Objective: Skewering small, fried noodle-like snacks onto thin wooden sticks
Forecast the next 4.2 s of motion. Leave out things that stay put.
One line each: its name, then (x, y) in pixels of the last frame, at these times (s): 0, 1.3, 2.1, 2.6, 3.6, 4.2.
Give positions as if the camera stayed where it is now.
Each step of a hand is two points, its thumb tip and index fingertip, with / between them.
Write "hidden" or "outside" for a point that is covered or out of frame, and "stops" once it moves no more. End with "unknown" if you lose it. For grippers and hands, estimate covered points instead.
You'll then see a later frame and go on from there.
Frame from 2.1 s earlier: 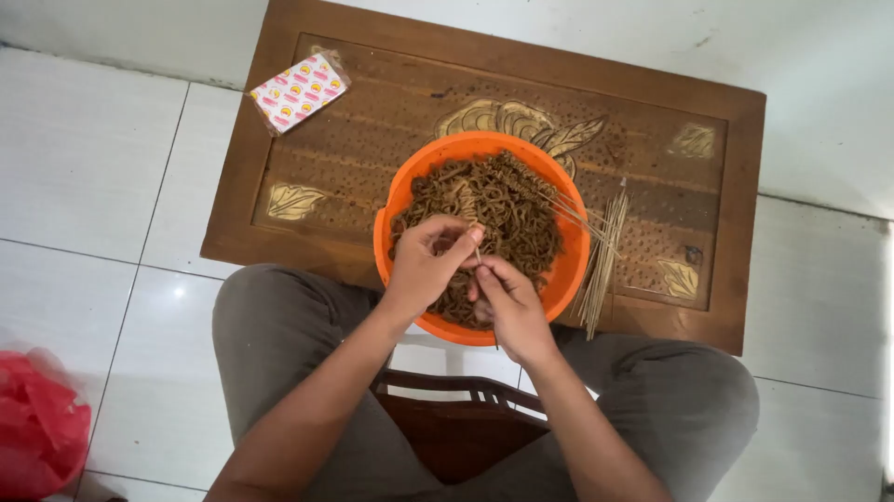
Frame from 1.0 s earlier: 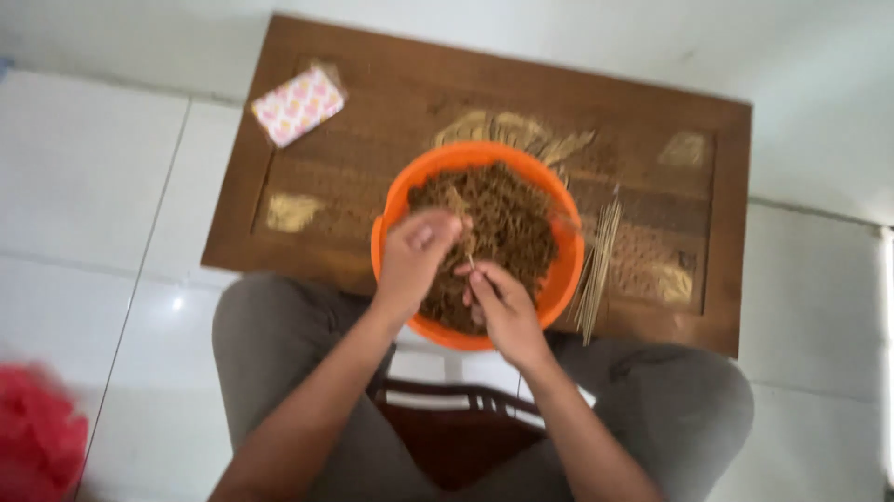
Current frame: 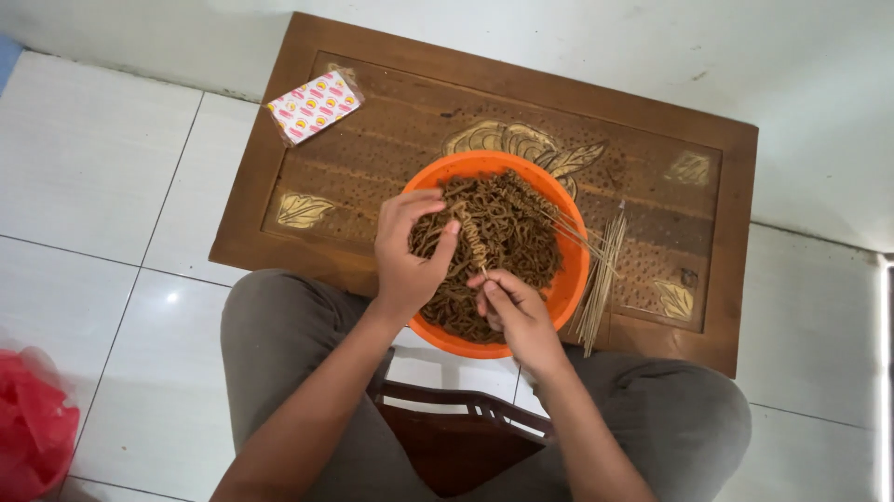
wooden skewer threaded with brown noodle-like snack: (472, 238) (489, 252) (507, 273) (507, 256) (497, 253) (505, 268)
left hand: (454, 217)/(447, 207) (458, 235)/(456, 225) (473, 252)/(478, 247) (471, 239)/(469, 233) (468, 247)/(477, 243) (463, 241)/(472, 235)
right hand: (493, 283)/(469, 282) (526, 289)/(505, 286) (547, 295)/(529, 289) (550, 284)/(533, 275) (535, 285)/(520, 281) (544, 289)/(532, 287)

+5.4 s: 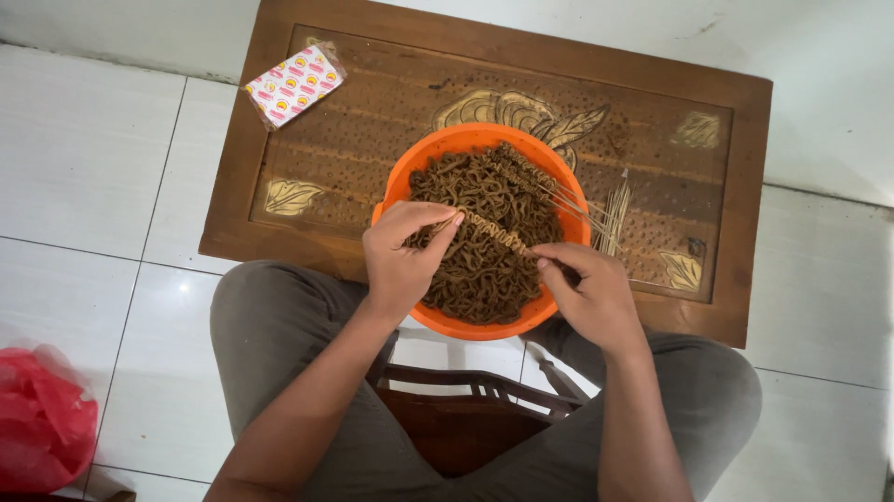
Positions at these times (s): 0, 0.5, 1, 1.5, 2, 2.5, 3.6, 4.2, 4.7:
wooden skewer threaded with brown noodle-like snack: (493, 230) (490, 226) (488, 232) (495, 248) (494, 253) (494, 244) (484, 212) (461, 205) (457, 215)
left hand: (459, 217)/(459, 211) (455, 220)/(464, 221) (451, 223)/(461, 222) (450, 228)/(454, 216) (448, 229)/(457, 222) (458, 227)/(451, 214) (457, 215)/(443, 183) (475, 223)/(454, 196) (460, 205)/(450, 185)
right hand: (546, 261)/(530, 249) (534, 261)/(523, 250) (532, 263)/(517, 256) (540, 270)/(527, 266) (545, 275)/(524, 271) (543, 269)/(525, 262) (521, 262)/(504, 250) (470, 267)/(450, 259) (465, 269)/(445, 265)

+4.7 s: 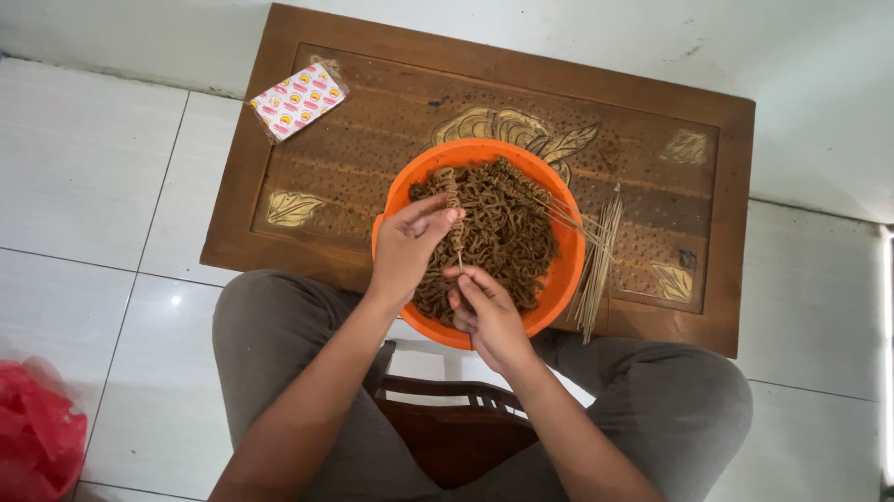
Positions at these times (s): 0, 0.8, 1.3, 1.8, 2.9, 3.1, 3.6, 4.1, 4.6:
wooden skewer threaded with brown noodle-like snack: (455, 224) (456, 226) (451, 226) (446, 228) (467, 235) (476, 240) (484, 249) (486, 239) (486, 232)
left hand: (459, 215)/(450, 196) (465, 209)/(462, 200) (437, 199)/(442, 195) (423, 196)/(421, 182) (431, 215)/(439, 213) (426, 213)/(432, 211) (441, 220)/(450, 224) (445, 219)/(439, 214) (446, 218)/(445, 209)
right hand: (463, 277)/(444, 273) (460, 282)/(441, 277) (463, 280)/(442, 277) (467, 282)/(445, 285) (508, 275)/(485, 279) (524, 277)/(505, 269) (538, 280)/(523, 268) (541, 274)/(525, 261) (542, 270)/(526, 255)

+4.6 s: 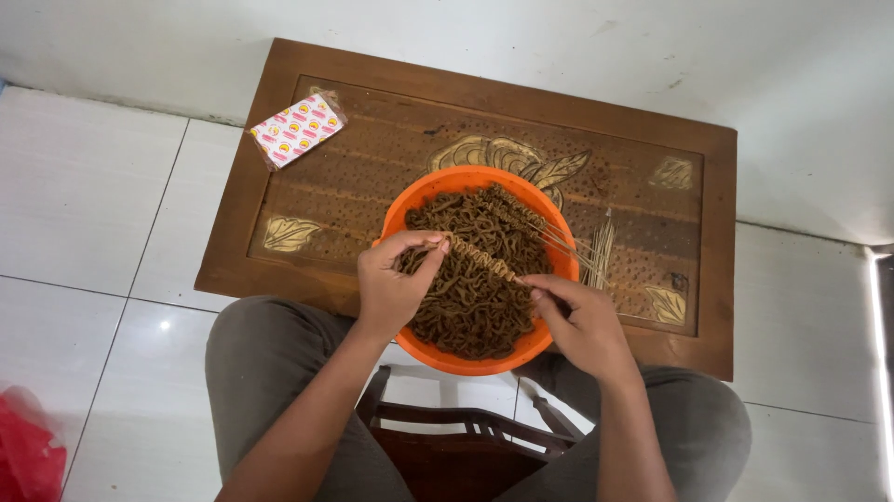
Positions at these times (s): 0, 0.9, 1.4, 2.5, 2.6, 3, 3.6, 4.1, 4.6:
wooden skewer threaded with brown noodle-like snack: (483, 259) (480, 256) (479, 254) (480, 271) (481, 275) (482, 270) (484, 263) (472, 254) (458, 238)
left hand: (444, 245)/(443, 236) (452, 243)/(442, 242) (448, 241)/(448, 244) (436, 243)/(440, 233) (438, 244)/(442, 234) (445, 247)/(444, 238) (446, 250)/(443, 246) (438, 243)/(430, 219) (472, 257)/(468, 243)
right hand: (539, 296)/(523, 282) (534, 292)/(517, 279) (530, 292)/(515, 281) (539, 303)/(521, 290) (537, 305)/(519, 291) (538, 300)/(520, 287) (540, 296)/(524, 283) (510, 296)/(491, 283) (476, 299)/(455, 293)

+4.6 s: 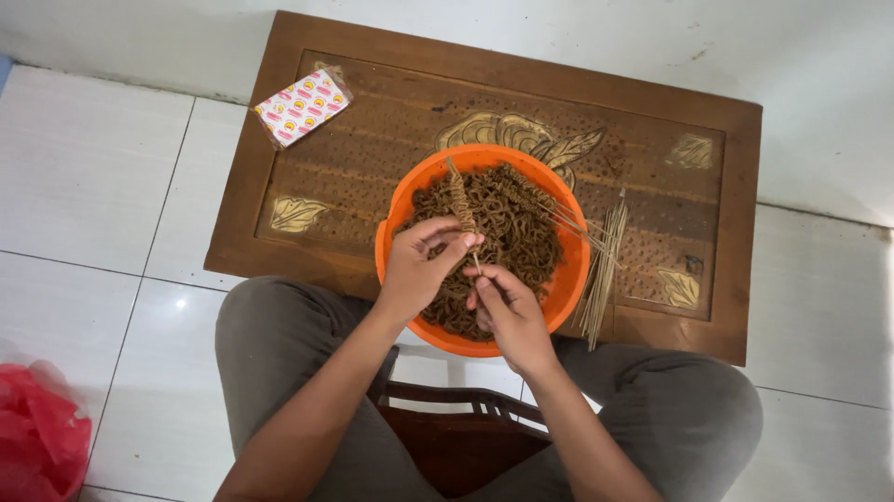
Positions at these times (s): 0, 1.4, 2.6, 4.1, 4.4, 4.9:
wooden skewer threaded with brown noodle-like snack: (465, 218) (466, 221) (451, 244) (456, 243) (470, 248) (487, 264)
left hand: (479, 237)/(475, 222) (479, 239)/(463, 214) (416, 194)/(423, 182) (417, 212)/(428, 218) (426, 218)/(429, 210) (442, 234)/(446, 224)
right hand: (483, 280)/(461, 273) (481, 282)/(461, 273) (478, 290)/(456, 286) (495, 287)/(472, 287) (515, 289)/(493, 292) (540, 297)/(522, 309)

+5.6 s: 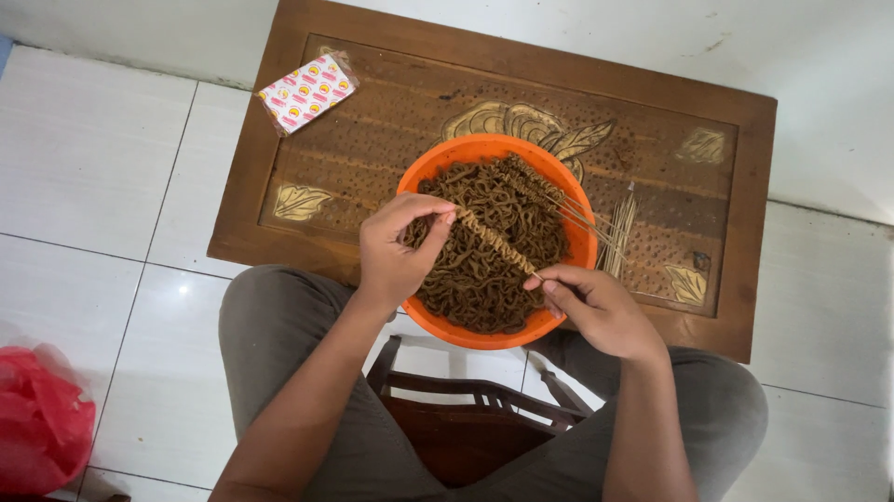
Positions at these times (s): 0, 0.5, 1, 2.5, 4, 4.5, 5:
wooden skewer threaded with brown noodle-like snack: (497, 243) (497, 242) (494, 239) (462, 229) (533, 180) (537, 191) (537, 191)
left hand: (450, 212)/(456, 206) (447, 216)/(458, 214) (455, 218)/(461, 216) (441, 191)/(450, 190) (466, 286)/(466, 269) (452, 272)/(456, 271) (454, 270)/(462, 266)
right hand: (549, 284)/(529, 291) (549, 281)/(528, 290) (542, 278)/(521, 285) (487, 274)/(465, 268) (565, 195)/(564, 189) (624, 283)/(627, 289) (607, 280)/(612, 293)

